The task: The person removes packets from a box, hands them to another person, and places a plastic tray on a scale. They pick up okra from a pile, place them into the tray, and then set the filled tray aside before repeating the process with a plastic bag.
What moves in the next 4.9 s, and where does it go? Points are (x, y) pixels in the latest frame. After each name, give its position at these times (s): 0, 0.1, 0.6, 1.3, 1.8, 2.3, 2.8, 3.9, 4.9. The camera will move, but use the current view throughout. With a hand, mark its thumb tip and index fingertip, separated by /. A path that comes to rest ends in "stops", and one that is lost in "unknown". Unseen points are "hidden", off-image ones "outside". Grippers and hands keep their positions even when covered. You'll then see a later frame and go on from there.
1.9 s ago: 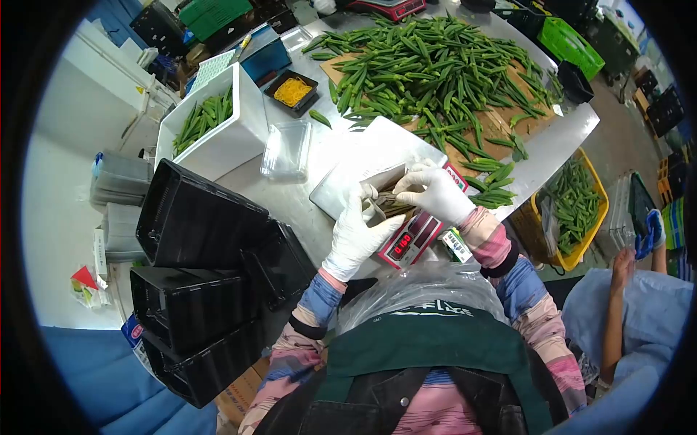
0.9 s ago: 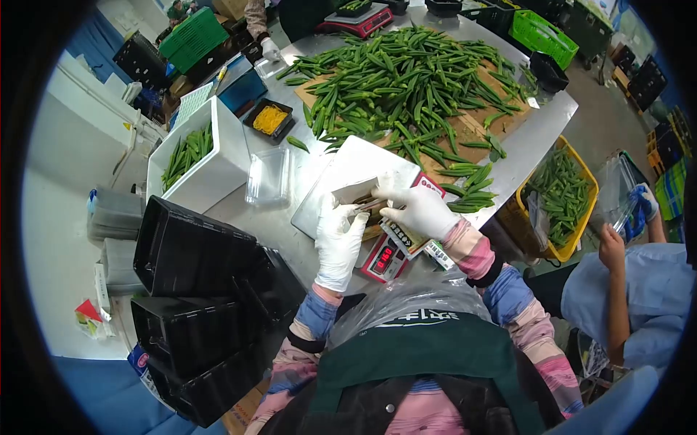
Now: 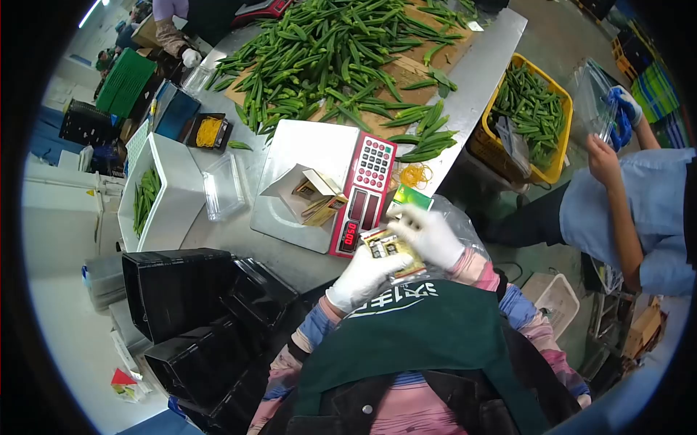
bunch of yellow packets: (390, 250) (373, 242) (356, 226) (354, 224) (383, 243) (372, 250) hidden hidden (367, 247)
green and white 999 box: (411, 202) (408, 207) (409, 209) (385, 241) (397, 280) (400, 284) (391, 283) (397, 280) (390, 281)
green and white sachets: hidden hidden hidden hidden hidden (414, 280) (409, 278) (414, 269) (438, 294)
left hand: (406, 260)/(408, 237) (387, 247)/(385, 225) (375, 228)/(374, 215) (373, 268)/(389, 209) (377, 265)/(400, 245) (376, 286)/(398, 249) (368, 271)/(402, 244) (368, 276)/(397, 248) (378, 283)/(393, 241)
right hand: (392, 227)/(395, 219) (415, 206)/(424, 188) (431, 206)/(423, 195) (432, 243)/(429, 227) (430, 289)/(410, 248) (424, 211)/(421, 190) (420, 284)/(414, 270) (433, 269)/(435, 265) (417, 273)/(416, 260)

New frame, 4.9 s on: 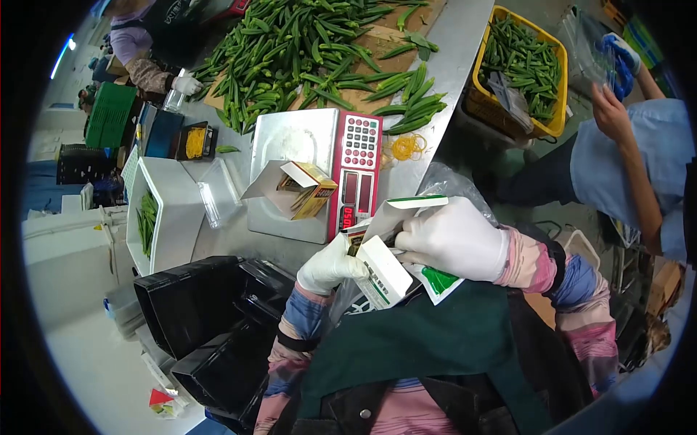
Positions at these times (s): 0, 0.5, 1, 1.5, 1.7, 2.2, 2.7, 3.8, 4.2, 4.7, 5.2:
bunch of yellow packets: (355, 236) (285, 227) (240, 221) (214, 254) (289, 192) (579, 205) hidden hidden (670, 206) hidden hidden
green and white 999 box: (390, 266) (362, 245) (239, 196) (257, 202) stops
green and white sachets: (438, 279) (443, 215) (328, 217) (352, 208) (375, 216) (675, 189) hidden hidden (671, 212) hidden hidden
left hand: (369, 275)/(385, 224) (324, 280)/(343, 200) (231, 206)/(233, 202) (213, 238)/(199, 222) (320, 175)/(322, 154) (472, 104)/(502, 110) (471, 135)/(486, 131) (454, 174)/(469, 162) (459, 177)/(471, 164) (454, 180)/(468, 166) (436, 179)/(451, 168)
right hand: (412, 258)/(409, 245) (443, 202)/(441, 198) (411, 170)/(409, 181) (393, 162)/(392, 161) (394, 156)/(389, 147) (505, 126)/(491, 133) (620, 165)/(616, 152) (609, 167)/(610, 157) (607, 174)/(603, 160) (622, 121)/(596, 111) (608, 108)/(596, 94)

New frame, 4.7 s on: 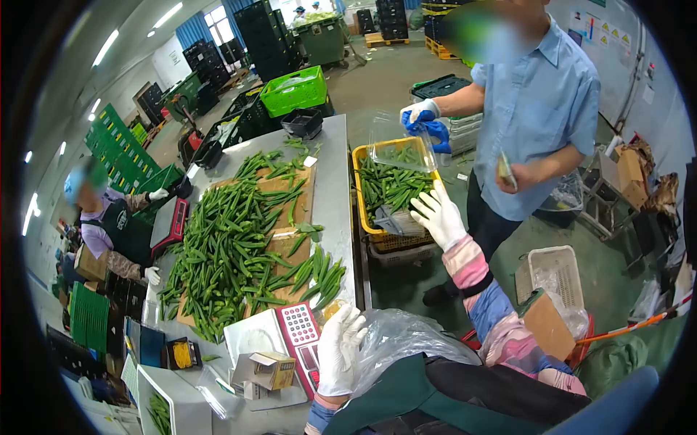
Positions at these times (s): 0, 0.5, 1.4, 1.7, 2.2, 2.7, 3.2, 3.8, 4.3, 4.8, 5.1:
clear plastic clamshell container: (400, 144) (400, 144) (400, 144) (400, 144) (269, 334) (498, 300) (577, 299) (588, 311) (638, 282) (615, 266) (586, 304)
left hand: (335, 322)/(347, 308) (327, 326)/(340, 314) (338, 330)/(349, 315) (334, 331)/(346, 320) (303, 341)/(306, 330) (368, 327)/(369, 322) (474, 329)/(467, 325) (484, 315)/(483, 318) (538, 330)/(532, 328) (507, 336)/(502, 340) (490, 349)/(489, 350)
right hand: (439, 183)/(430, 190) (428, 183)/(418, 181) (411, 238)/(402, 235) (404, 251)/(391, 249) (366, 360)/(356, 366) (433, 298)/(411, 309) (490, 308)/(477, 317) (509, 315)/(497, 335) (519, 312)/(507, 331) (515, 315)/(506, 331) (502, 324)/(497, 340)

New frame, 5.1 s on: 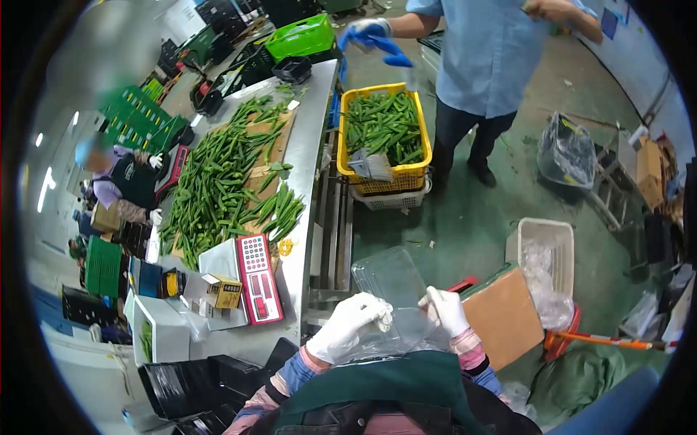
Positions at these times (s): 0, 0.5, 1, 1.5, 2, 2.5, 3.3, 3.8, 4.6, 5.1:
yellow cardboard box: (222, 293) (222, 293) (222, 293) (222, 293) (222, 293) (222, 293) (227, 308) (259, 353) (311, 418) outside
green and white 999 box: (199, 306) (199, 306) (199, 306) (199, 306) (199, 306) (199, 306) (199, 306) (199, 303) (292, 417) outside
clear plastic clamshell container: (390, 294) (368, 297) (337, 280) (312, 273) (275, 242) (277, 225) (229, 208) (213, 225) (166, 285) hidden
left hand: (381, 309)/(384, 311) (365, 293)/(375, 292) (343, 284)/(347, 286) (319, 271)/(327, 273) (266, 252)/(274, 253) (222, 273)/(217, 270) (217, 289)/(205, 318) (245, 328)/(235, 369) (312, 424)/outside outside
right hand: (431, 288)/(422, 305) (424, 282)/(416, 298) (401, 267)/(394, 284) (384, 259)/(378, 277) (346, 225)/(340, 223) (299, 206)/(296, 205) (227, 211)/(216, 200) (208, 296)/(205, 291) (297, 406)/(297, 406) (333, 428)/(332, 433)

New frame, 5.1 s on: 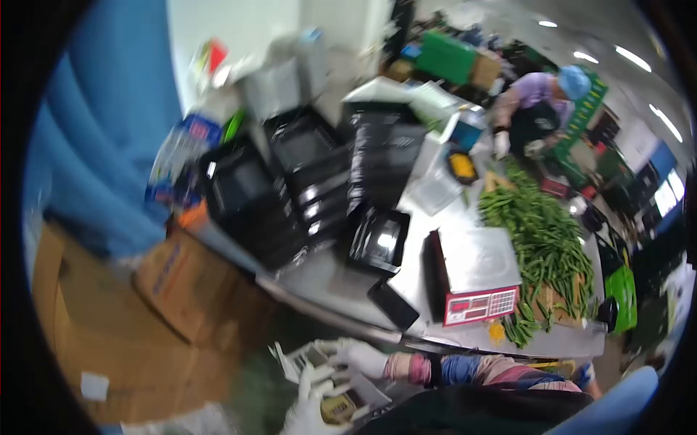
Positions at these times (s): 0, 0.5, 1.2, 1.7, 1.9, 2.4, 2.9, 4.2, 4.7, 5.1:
yellow cardboard box: (344, 405) (323, 384) (341, 317) (349, 278) (349, 281) hidden hidden hidden hidden hidden
green and white 999 box: (305, 361) (286, 365) (300, 307) (309, 272) (314, 273) (307, 283) (303, 292) hidden hidden hidden
white foam bin: hidden (281, 317) (318, 295) (339, 292) (348, 288) (343, 284) (326, 287) hidden hidden hidden
left hand: (353, 411)/(331, 379) (324, 393)/(301, 371) (328, 334)/(318, 317) (336, 289)/(329, 275) (332, 289)/(333, 277) (329, 287)/(327, 274) (322, 281)/(305, 271) (337, 342)/(316, 330) (418, 333)/(409, 326) (491, 299)/(483, 293)
right hand: (335, 370)/(325, 363) (308, 358)/(299, 352) (362, 298)/(366, 292) (381, 274)/(387, 269) (395, 266)/(403, 256) (389, 239)/(401, 229) (376, 271)/(381, 257) (454, 374)/(456, 376) (501, 342)/(502, 343) (525, 305)/(527, 306)

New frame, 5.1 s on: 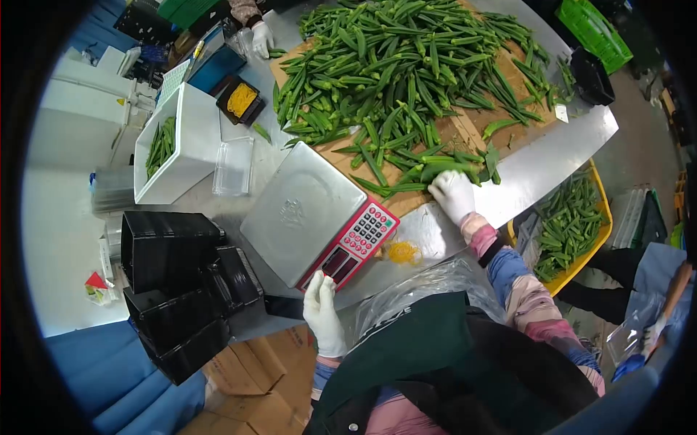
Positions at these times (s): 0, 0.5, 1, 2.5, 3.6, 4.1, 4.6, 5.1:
black plastic tray: (233, 278) (233, 278) hidden (226, 279) (281, 223) stops
okra pod: hidden hidden hidden hidden (452, 144) (461, 120) (469, 166) hidden
left hand: (325, 285)/(320, 274) (324, 251)/(319, 238) (218, 253)/(213, 245) (233, 280)/(233, 279) (295, 264)/(283, 244) (374, 252)/(375, 233) (390, 256)/(394, 238) (392, 255)/(395, 236)
right hand: (431, 190)/(437, 187) (438, 224)/(439, 222) (499, 214)/(513, 196) (432, 215)/(429, 218) (453, 208)/(450, 205) (465, 132)/(473, 119) (482, 179)/(470, 176) (556, 203)/(548, 195)

